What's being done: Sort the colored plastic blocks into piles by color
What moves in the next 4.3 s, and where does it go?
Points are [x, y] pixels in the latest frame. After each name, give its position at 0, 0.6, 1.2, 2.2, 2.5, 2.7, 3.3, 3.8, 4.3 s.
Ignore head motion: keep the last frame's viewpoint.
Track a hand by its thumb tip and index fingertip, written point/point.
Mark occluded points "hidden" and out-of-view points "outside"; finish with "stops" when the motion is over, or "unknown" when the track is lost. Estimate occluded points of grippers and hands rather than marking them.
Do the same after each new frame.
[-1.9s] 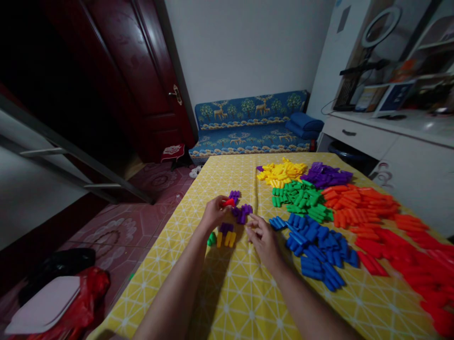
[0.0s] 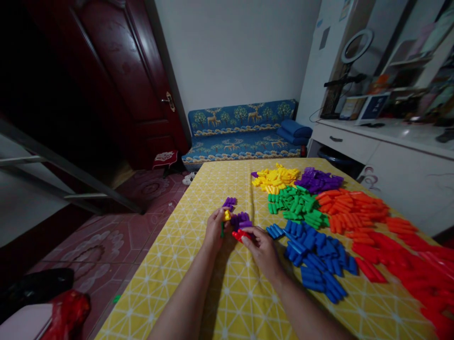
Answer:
red plastic block: [240, 235] [263, 227] [293, 220] hidden hidden hidden hidden hidden hidden
green plastic block: [223, 230] [232, 235] [232, 235] [232, 235] [232, 235] [232, 235] [234, 238] [231, 245] [245, 228]
wide yellow block: [227, 216] [244, 226] [237, 219] [248, 222] [265, 192] [268, 189] [272, 190] stops
narrow yellow block: hidden [243, 222] [197, 203] stops
left hand: [228, 209]/[230, 209] [245, 230]/[247, 220] [244, 221]/[240, 214] [244, 218]/[247, 217] [228, 208]/[238, 207] [219, 206]/[235, 204] [224, 210]/[226, 204] [215, 203]/[210, 197] [240, 225]/[237, 212]
right hand: [243, 236]/[240, 232] [265, 229]/[263, 225] [303, 221]/[301, 214] [247, 225]/[241, 215] [261, 188]/[261, 186] [265, 182]/[266, 175] [237, 238]/[234, 231] [237, 246]/[232, 237] [248, 229]/[248, 221]

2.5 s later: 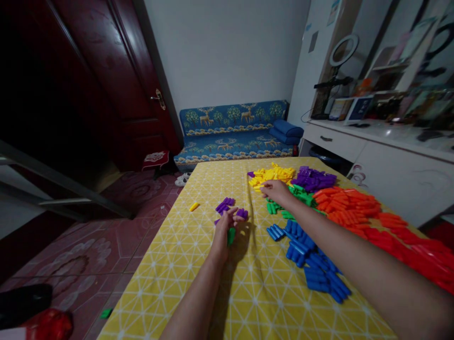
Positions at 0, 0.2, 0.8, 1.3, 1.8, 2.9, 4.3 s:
green plastic block: [231, 236] [231, 236] [235, 242] [231, 250] [246, 230] hidden hidden
left hand: [227, 210]/[237, 209] [218, 209]/[234, 206] [224, 213]/[225, 206] [212, 206]/[207, 199] [239, 227]/[236, 213] [239, 221]/[240, 216] [235, 223]/[236, 209]
right hand: [259, 188]/[259, 187] [264, 182]/[264, 175] [238, 242]/[235, 235] [238, 250]/[232, 240] [249, 232]/[249, 223] [269, 216]/[279, 202] [285, 185]/[291, 179]

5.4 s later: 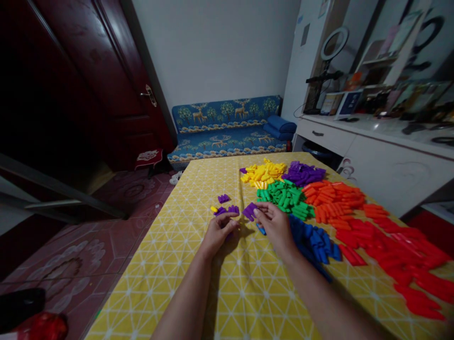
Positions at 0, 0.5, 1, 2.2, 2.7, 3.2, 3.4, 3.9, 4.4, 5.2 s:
purple plastic block: [233, 210] [233, 210] [233, 210] [239, 222] [273, 191] [288, 173] hidden hidden hidden hidden
purple plastic block: [250, 212] [292, 173] hidden hidden hidden hidden hidden hidden hidden hidden
purple plastic block: hidden hidden hidden hidden [229, 217] [230, 217] [231, 219] [239, 221] [291, 169] hidden
purple plastic block: hidden hidden hidden hidden hidden hidden hidden [224, 234] [224, 234] [236, 223]
left hand: [239, 222]/[239, 216] [230, 212]/[234, 212] [226, 212]/[231, 209] [235, 224]/[238, 215] [227, 214]/[230, 212] [227, 212]/[231, 208] [228, 212]/[229, 206] [232, 214]/[236, 213] [224, 215]/[231, 210] [219, 210]/[223, 205]
right hand: [255, 210]/[255, 207] [288, 175]/[291, 169] [228, 236]/[219, 224] [243, 219]/[243, 218] [275, 189]/[275, 188] [287, 176]/[288, 170] [250, 205]/[248, 193] [242, 219]/[236, 212] [285, 172]/[285, 165] [239, 220]/[238, 220]

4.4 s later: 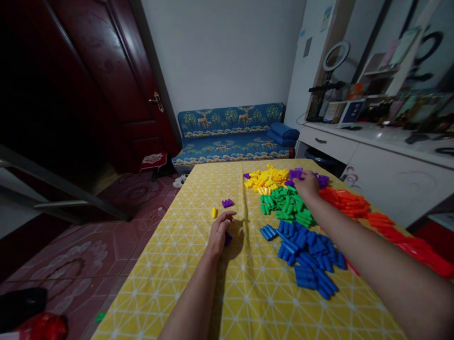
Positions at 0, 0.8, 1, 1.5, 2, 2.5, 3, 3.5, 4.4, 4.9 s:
narrow yellow block: [214, 212] [214, 212] [214, 212] [214, 212] [214, 212] [223, 211] [227, 212] [226, 212] [257, 178] hidden
purple plastic block: [228, 203] [228, 203] [228, 203] [236, 209] [245, 216] [246, 217] [282, 180] hidden hidden hidden
purple plastic block: [227, 239] [241, 228] [247, 226] [249, 224] [247, 223] [247, 224] [282, 185] hidden hidden hidden
left hand: [229, 219]/[235, 214] [223, 214]/[227, 209] [229, 220]/[232, 209] [237, 209]/[239, 205] [245, 216]/[246, 212] [223, 217]/[227, 215] [226, 221]/[232, 217] [223, 222]/[231, 216] [253, 184]/[255, 178] [243, 216]/[242, 213]
right hand: [289, 178]/[289, 172] [243, 224]/[242, 225] [250, 224]/[247, 223] [252, 221]/[248, 222] [250, 220]/[248, 215] [249, 221]/[247, 220] [283, 180]/[284, 180] [292, 168]/[296, 163] [236, 245]/[233, 255] [249, 236]/[238, 246]

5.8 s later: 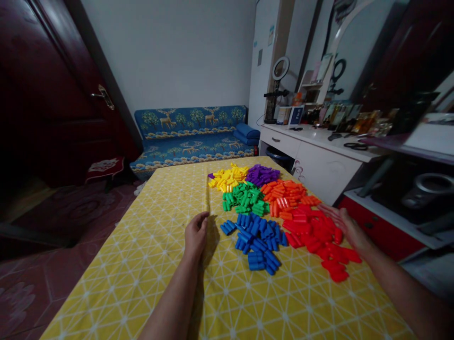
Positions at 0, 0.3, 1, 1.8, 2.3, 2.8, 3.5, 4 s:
pile of red blocks: [319, 236] [299, 243] [244, 263] [239, 270] [239, 270] [239, 270] [239, 270] [221, 250]
pile of blue blocks: [257, 240] [257, 240] [214, 253] [208, 257] [208, 260] [207, 276] [207, 276] [215, 241]
pile of orange blocks: [286, 196] [286, 196] [286, 196] [282, 198] [253, 228] [256, 235] [259, 247] [259, 247]
pile of green blocks: [245, 198] [245, 198] [245, 198] [245, 198] [224, 197] [208, 199] [221, 200] [221, 200]
left hand: [207, 219]/[209, 214] [210, 217]/[212, 212] [202, 213]/[207, 207] [199, 210]/[204, 206] [203, 210]/[206, 205] [197, 211]/[203, 202] [187, 332]/[188, 245] [227, 258]/[209, 221]

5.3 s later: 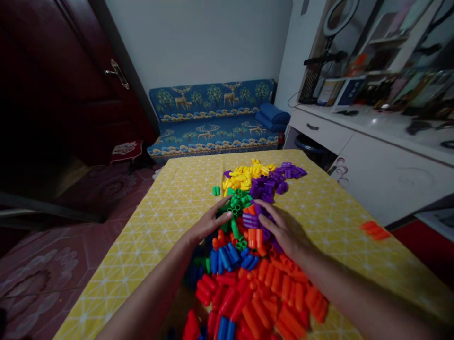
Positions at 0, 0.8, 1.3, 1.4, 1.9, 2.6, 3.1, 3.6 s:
pile of green blocks: [237, 210] [221, 242] [219, 244] [219, 244] [219, 236] [214, 246] stops
pile of yellow blocks: [247, 176] [247, 176] [247, 176] [247, 176] [247, 176] [246, 183] [243, 190] [243, 194]
pile of purple blocks: [268, 192] [271, 192] [271, 192] [271, 192] [269, 189] [267, 222] stops
orange plastic block: [375, 230] [373, 300] outside outside hidden hidden hidden hidden
left hand: [233, 213]/[232, 196] [198, 274]/[207, 259] [191, 258]/[195, 235] [199, 247]/[203, 226] [241, 200]/[238, 185] [243, 183]/[241, 183] [249, 182]/[246, 185] unknown
right hand: [259, 216]/[253, 202] [329, 221]/[319, 213] [363, 332]/[366, 293] [339, 301]/[345, 269] [283, 183]/[279, 183] [262, 179]/[260, 181] [255, 172]/[255, 180] [247, 169]/[248, 164]

